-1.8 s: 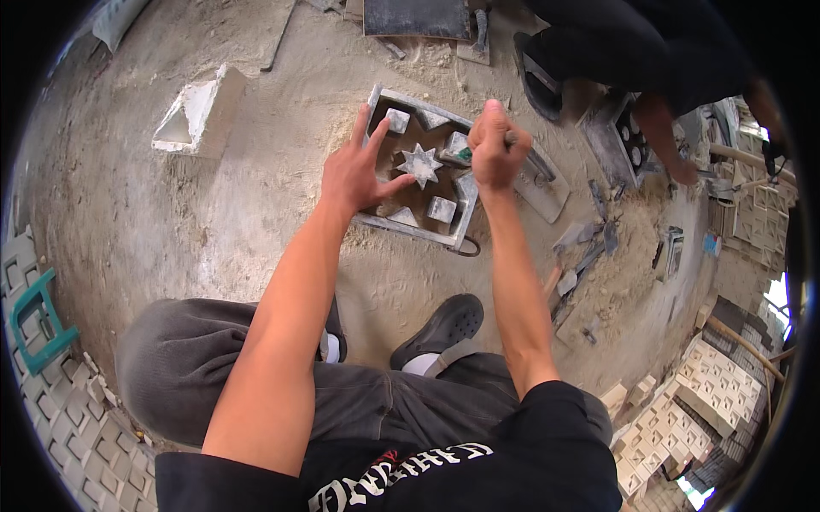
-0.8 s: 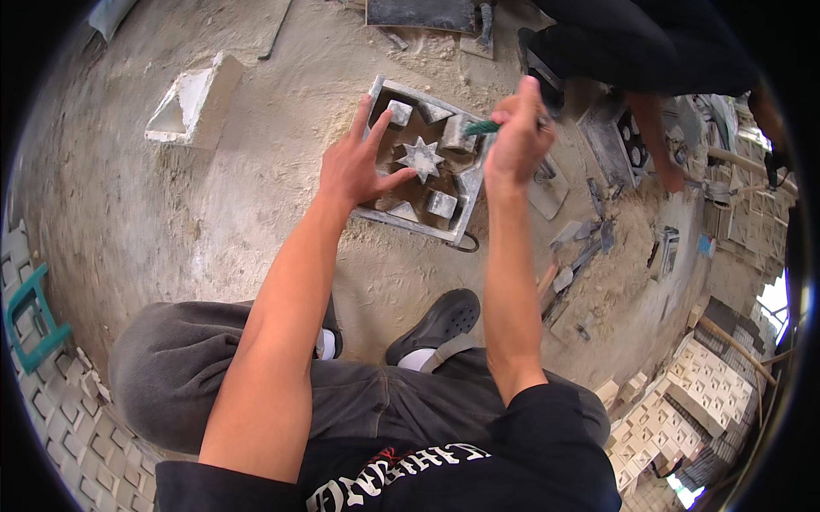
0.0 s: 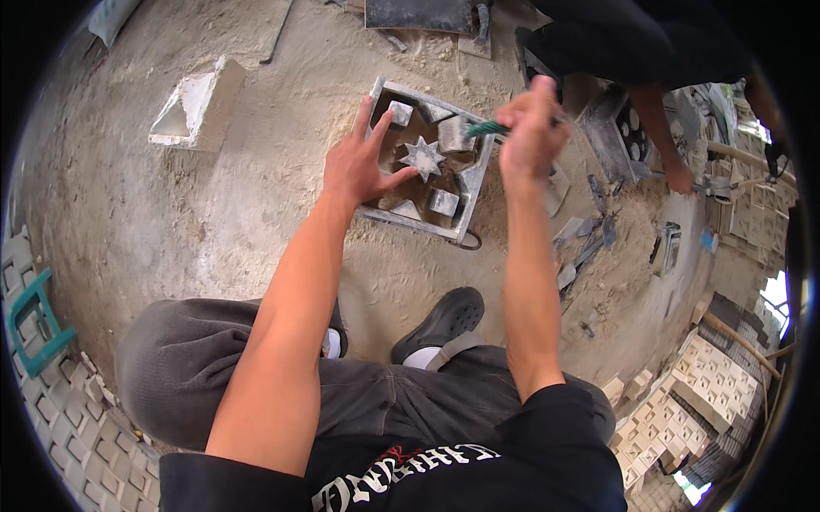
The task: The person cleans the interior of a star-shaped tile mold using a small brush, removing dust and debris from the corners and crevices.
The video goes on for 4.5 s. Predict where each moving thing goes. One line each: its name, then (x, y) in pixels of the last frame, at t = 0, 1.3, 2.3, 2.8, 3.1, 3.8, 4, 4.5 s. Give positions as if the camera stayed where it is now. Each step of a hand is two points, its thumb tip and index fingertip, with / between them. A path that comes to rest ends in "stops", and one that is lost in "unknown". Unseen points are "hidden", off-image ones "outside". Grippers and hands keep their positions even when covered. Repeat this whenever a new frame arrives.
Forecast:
green-handled brush-like tool: (487, 129) (491, 142) (496, 139) (487, 139) (488, 141) (500, 139) (514, 136) (515, 125)
right hand: (548, 79)/(525, 121) (529, 96)/(508, 123) (535, 96)/(516, 124) (516, 96)/(508, 128) (516, 91)/(506, 119) (527, 97)/(520, 125) (533, 99)/(523, 125) (531, 91)/(519, 118)

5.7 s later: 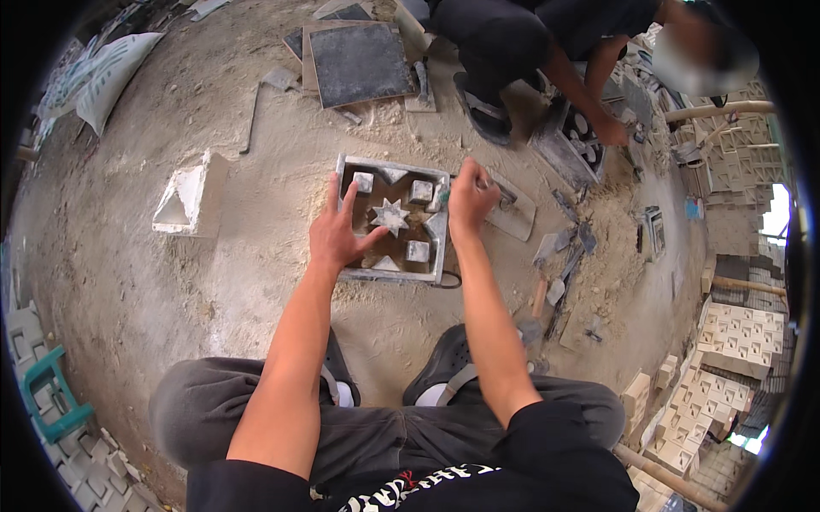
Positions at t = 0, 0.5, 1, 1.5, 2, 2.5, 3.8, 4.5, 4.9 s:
green-handled brush-like tool: (447, 196) (444, 193) (453, 182) (453, 190) (441, 188) (461, 161) (439, 162) (430, 202) (422, 200)
right hand: (477, 158)/(470, 183) (468, 156)/(463, 182) (479, 137)/(470, 167) (478, 141)/(471, 172) (460, 143)/(460, 170) (496, 108)/(487, 147) (450, 112)/(455, 148) (455, 165)/(457, 196) (437, 163)/(443, 194)

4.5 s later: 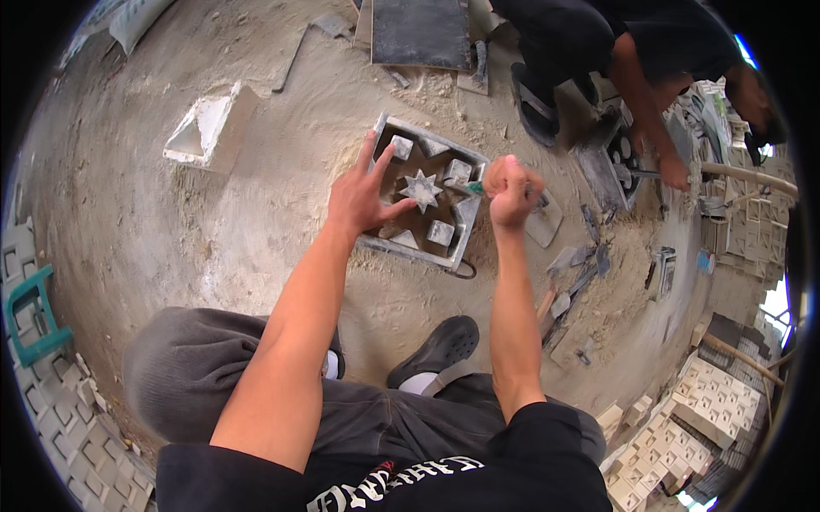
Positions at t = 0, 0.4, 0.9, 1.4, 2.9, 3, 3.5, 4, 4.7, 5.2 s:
right hand: (513, 158)/(506, 190) (495, 150)/(492, 184) (494, 149)/(488, 180) (508, 140)/(503, 173) (509, 146)/(509, 182) (494, 155)/(494, 190) (505, 155)/(502, 187) (526, 165)/(512, 197) (500, 165)/(494, 196) (545, 154)/(521, 187)

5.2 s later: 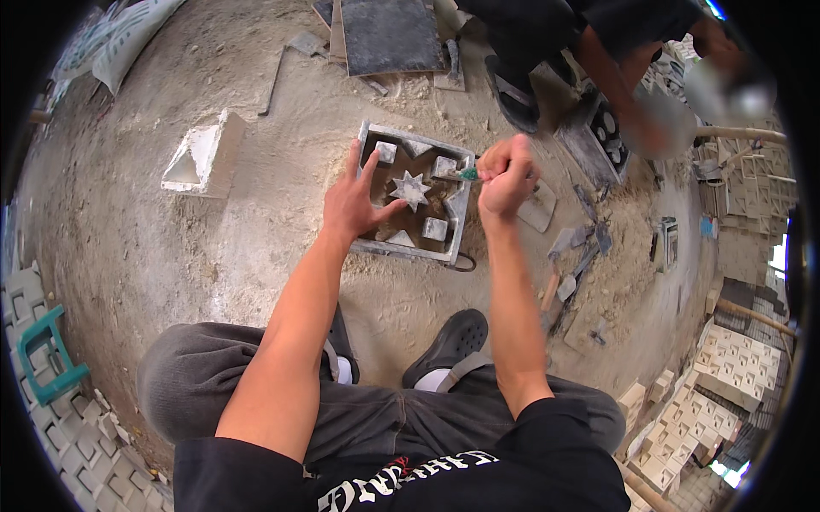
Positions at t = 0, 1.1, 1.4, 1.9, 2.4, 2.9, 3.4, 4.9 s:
green-handled brush-like tool: (470, 173) (450, 178) (458, 183) (458, 182) (444, 170) (445, 159) (447, 158) (475, 164)
right hand: (518, 136)/(501, 171) (470, 135)/(464, 168) (486, 151)/(484, 182) (485, 143)/(483, 178) (467, 128)/(458, 159) (456, 115)/(459, 156) (466, 109)/(471, 150) (535, 120)/(516, 165)

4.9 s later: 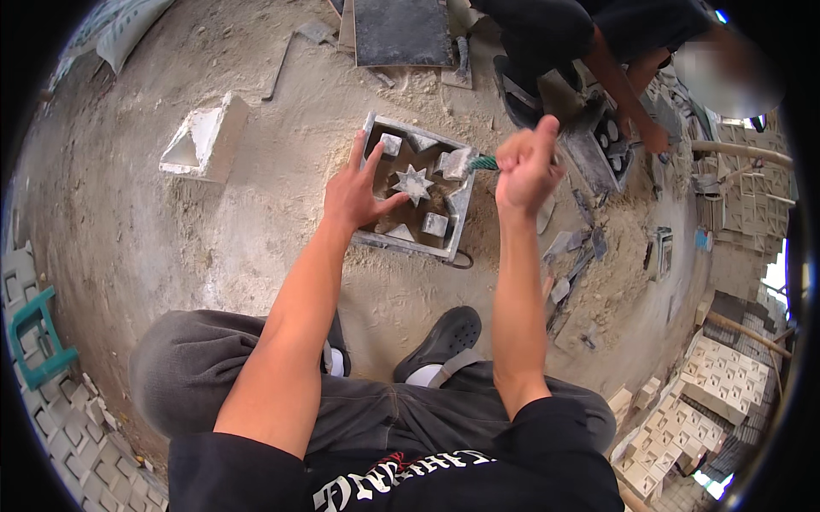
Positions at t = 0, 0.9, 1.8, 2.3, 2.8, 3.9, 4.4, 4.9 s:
green-handled brush-like tool: (484, 163) (472, 187) (460, 182) (467, 183) (465, 180) (457, 174) stops
right hand: (547, 124)/(525, 166) (549, 156)/(517, 193) (482, 139)/(482, 175) (512, 150)/(494, 182) (514, 144)/(492, 174) (483, 130)/(475, 164) (482, 136)/(480, 171) (486, 141)/(485, 178)

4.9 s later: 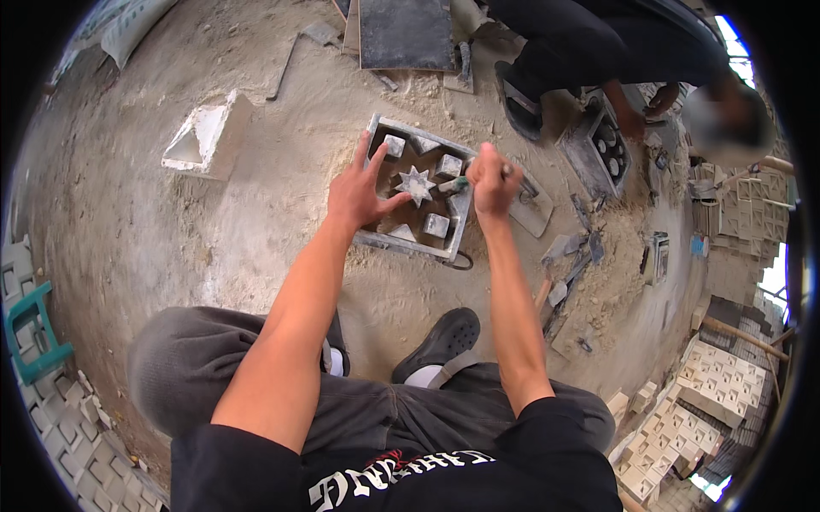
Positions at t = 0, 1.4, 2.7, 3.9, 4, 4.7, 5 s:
right hand: (489, 145)/(488, 181) (475, 150)/(484, 184) (490, 155)/(484, 189) (498, 142)/(492, 178) (507, 138)/(500, 176) (496, 148)/(485, 177) (477, 153)/(474, 181)

